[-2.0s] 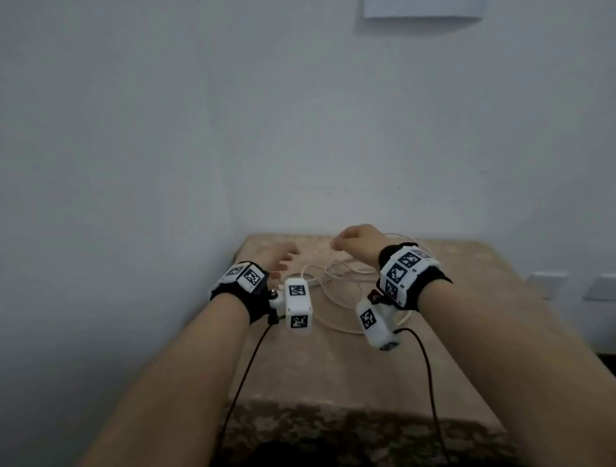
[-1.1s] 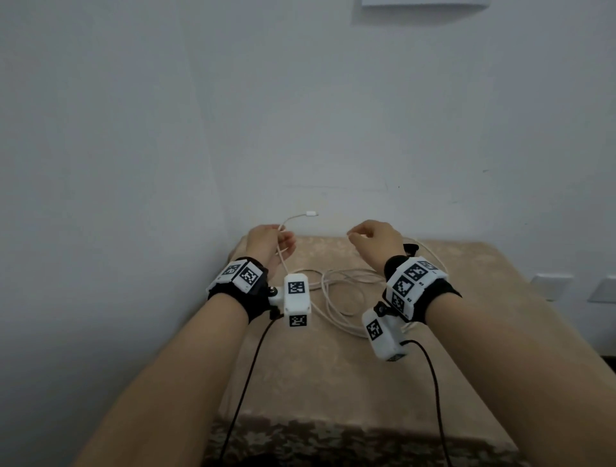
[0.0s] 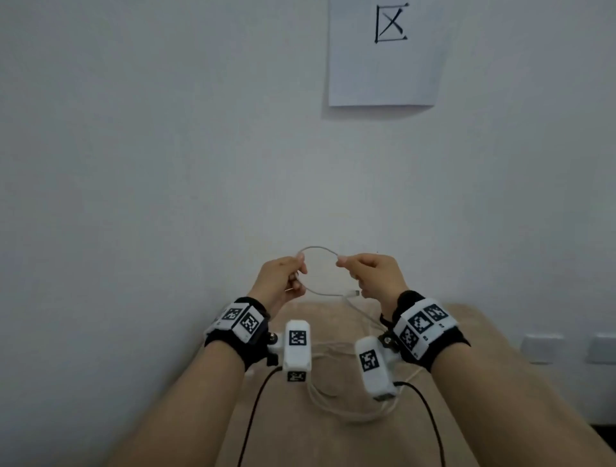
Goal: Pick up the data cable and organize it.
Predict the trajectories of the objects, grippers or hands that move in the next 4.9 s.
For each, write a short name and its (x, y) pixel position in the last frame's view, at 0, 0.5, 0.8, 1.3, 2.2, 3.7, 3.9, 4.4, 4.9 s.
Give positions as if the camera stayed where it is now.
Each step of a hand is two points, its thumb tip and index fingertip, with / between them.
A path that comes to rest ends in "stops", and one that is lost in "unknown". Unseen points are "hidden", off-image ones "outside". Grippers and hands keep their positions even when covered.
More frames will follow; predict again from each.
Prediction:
white data cable: (345, 297) (326, 274) (324, 276) (312, 261) (318, 300) (314, 311) (314, 309) (315, 311) (318, 321)
left hand: (303, 255)/(306, 272) (290, 251)/(300, 262) (287, 251)/(297, 268) (283, 242)/(300, 257) (305, 264)/(314, 267) (306, 256)/(311, 265) (309, 262)/(312, 262) (316, 267)/(312, 268) (305, 260)/(306, 263)
right hand: (343, 255)/(339, 265) (355, 254)/(349, 252) (351, 255)/(344, 252) (339, 252)/(332, 249) (325, 253)/(319, 270) (312, 255)/(303, 285) (317, 252)/(313, 286) (317, 254)/(316, 290) (314, 262)/(314, 290)

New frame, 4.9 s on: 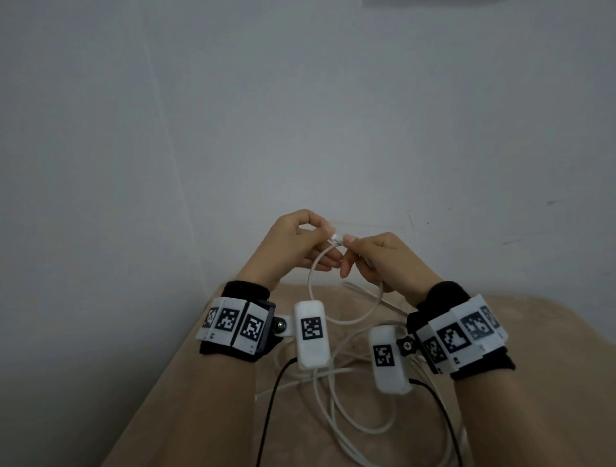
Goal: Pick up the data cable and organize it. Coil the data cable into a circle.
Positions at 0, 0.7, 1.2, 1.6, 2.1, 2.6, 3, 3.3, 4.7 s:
white data cable: (348, 322) (330, 289) (345, 312) (344, 299) (325, 273) (332, 268) (334, 268) (332, 265) (344, 270)
left hand: (330, 229)/(332, 233) (297, 218)/(301, 230) (327, 230)/(338, 253) (332, 220)/(323, 248) (290, 199)/(288, 225) (293, 194)/(295, 221) (291, 195)/(294, 218) (289, 194)/(291, 221) (308, 203)/(312, 229)
right hand: (344, 231)/(343, 274) (358, 238)/(359, 249) (347, 249)/(355, 263) (345, 249)/(353, 255) (380, 213)/(372, 234) (364, 230)/(348, 233) (357, 227)/(340, 236) (361, 226)/(346, 238) (370, 227)/(353, 223)

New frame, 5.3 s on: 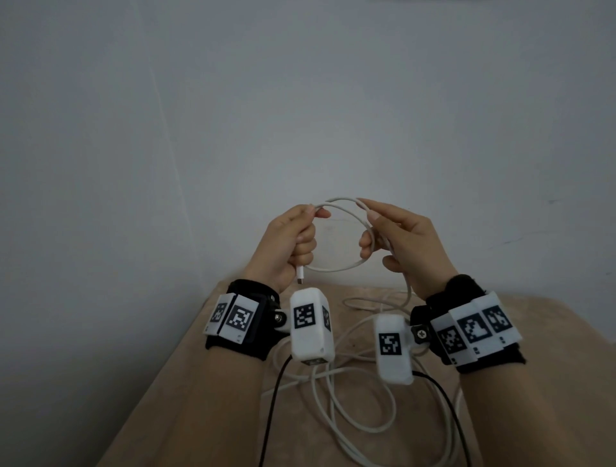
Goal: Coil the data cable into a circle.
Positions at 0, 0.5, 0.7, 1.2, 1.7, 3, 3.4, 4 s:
white data cable: (345, 269) (347, 290) (355, 303) (336, 289) (340, 282) (345, 289) (352, 311) (335, 273)
left hand: (312, 206)/(326, 217) (319, 222)/(333, 232) (342, 230)/(344, 258) (319, 209)/(306, 238) (300, 195)/(297, 222) (307, 214)/(321, 233) (354, 236)/(337, 271) (299, 191)/(285, 222)
right hand: (370, 212)/(356, 200) (362, 229)/(353, 227) (346, 247)/(339, 250) (357, 231)/(352, 239) (367, 220)/(352, 231) (360, 229)/(349, 241) (348, 249)/(342, 261) (394, 195)/(369, 222)

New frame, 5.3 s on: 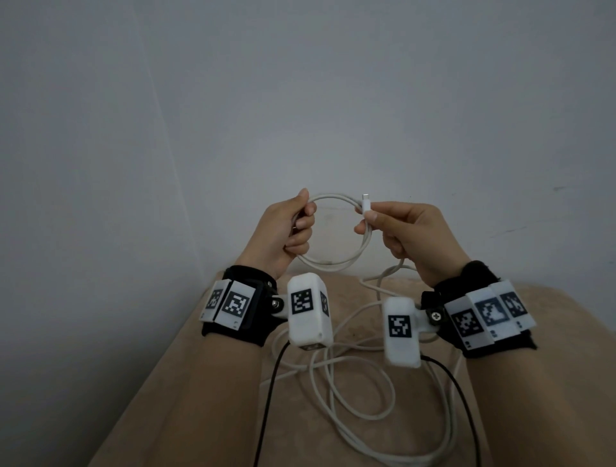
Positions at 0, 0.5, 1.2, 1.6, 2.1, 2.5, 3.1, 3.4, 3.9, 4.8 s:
white data cable: (339, 267) (343, 268) (348, 278) (345, 274) (339, 263) (339, 263) (338, 255) (338, 252) (340, 252) (344, 281)
left hand: (305, 189)/(309, 212) (310, 184)/(318, 211) (320, 187)/(330, 217) (313, 185)/(317, 209) (302, 180)/(312, 200) (303, 181)/(314, 198) (298, 184)/(308, 198) (289, 181)/(300, 193) (289, 184)/(297, 195) (317, 192)/(331, 229)
right hand: (370, 211)/(361, 210) (387, 211)/(378, 214) (385, 204)/(377, 209) (384, 196)/(369, 200) (372, 212)/(369, 201) (370, 211)/(367, 197) (372, 199)/(371, 204) (379, 203)/(363, 190) (373, 208)/(364, 196) (363, 228)/(356, 222)

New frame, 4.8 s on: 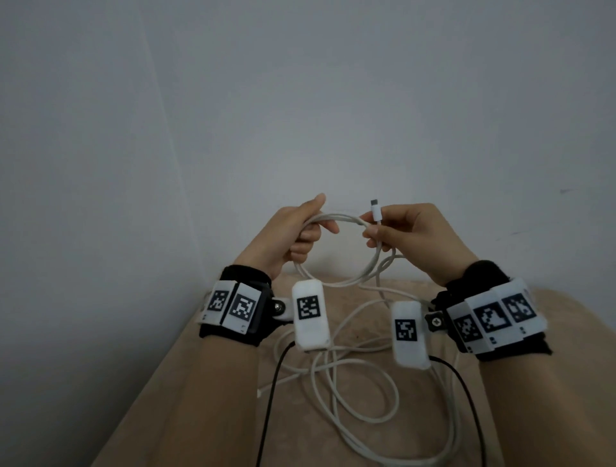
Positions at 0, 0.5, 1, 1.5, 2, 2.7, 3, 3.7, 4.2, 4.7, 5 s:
white data cable: (348, 283) (353, 300) (347, 284) (349, 294) (349, 284) (335, 271) (329, 262) (321, 256) (319, 243) (316, 232) (314, 243)
left hand: (322, 193)/(336, 230) (360, 214)/(339, 250) (332, 193)/(322, 228) (322, 222)/(336, 246) (339, 202)/(317, 230) (292, 179)/(283, 210) (293, 177)/(288, 207) (272, 186)/(271, 211) (262, 183)/(259, 208) (263, 183)/(260, 208) (256, 188)/(253, 211)
right hand: (367, 229)/(361, 223) (360, 242)/(351, 256) (352, 229)/(347, 222) (353, 236)/(352, 244) (364, 208)/(355, 213) (405, 181)/(401, 190) (329, 253)/(342, 280) (373, 233)/(345, 242) (380, 210)/(391, 246) (355, 236)/(365, 233) (402, 242)/(395, 217)

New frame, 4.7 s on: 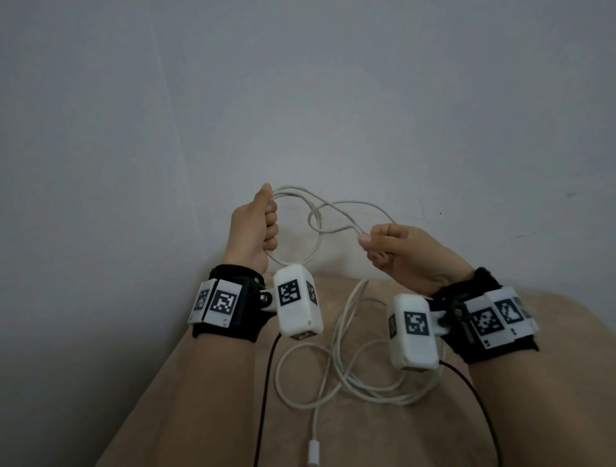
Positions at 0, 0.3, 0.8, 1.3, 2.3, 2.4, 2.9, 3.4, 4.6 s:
white data cable: (321, 233) (319, 245) (317, 244) (342, 270) (345, 259) (347, 259) (350, 260) (351, 269) (339, 263)
left hand: (269, 183)/(266, 209) (262, 189)/(259, 212) (261, 191)/(257, 215) (312, 183)/(296, 212) (297, 171)/(293, 201) (298, 172)/(295, 201) (306, 176)/(319, 206) (311, 198)/(328, 214) (294, 175)/(283, 208)
right hand: (360, 238)/(370, 235) (407, 245)/(401, 219) (413, 226)/(407, 214) (353, 211)/(349, 195) (376, 203)/(355, 207) (377, 202)/(356, 205) (382, 202)/(365, 203) (382, 207)/(365, 211) (378, 200)/(365, 218)

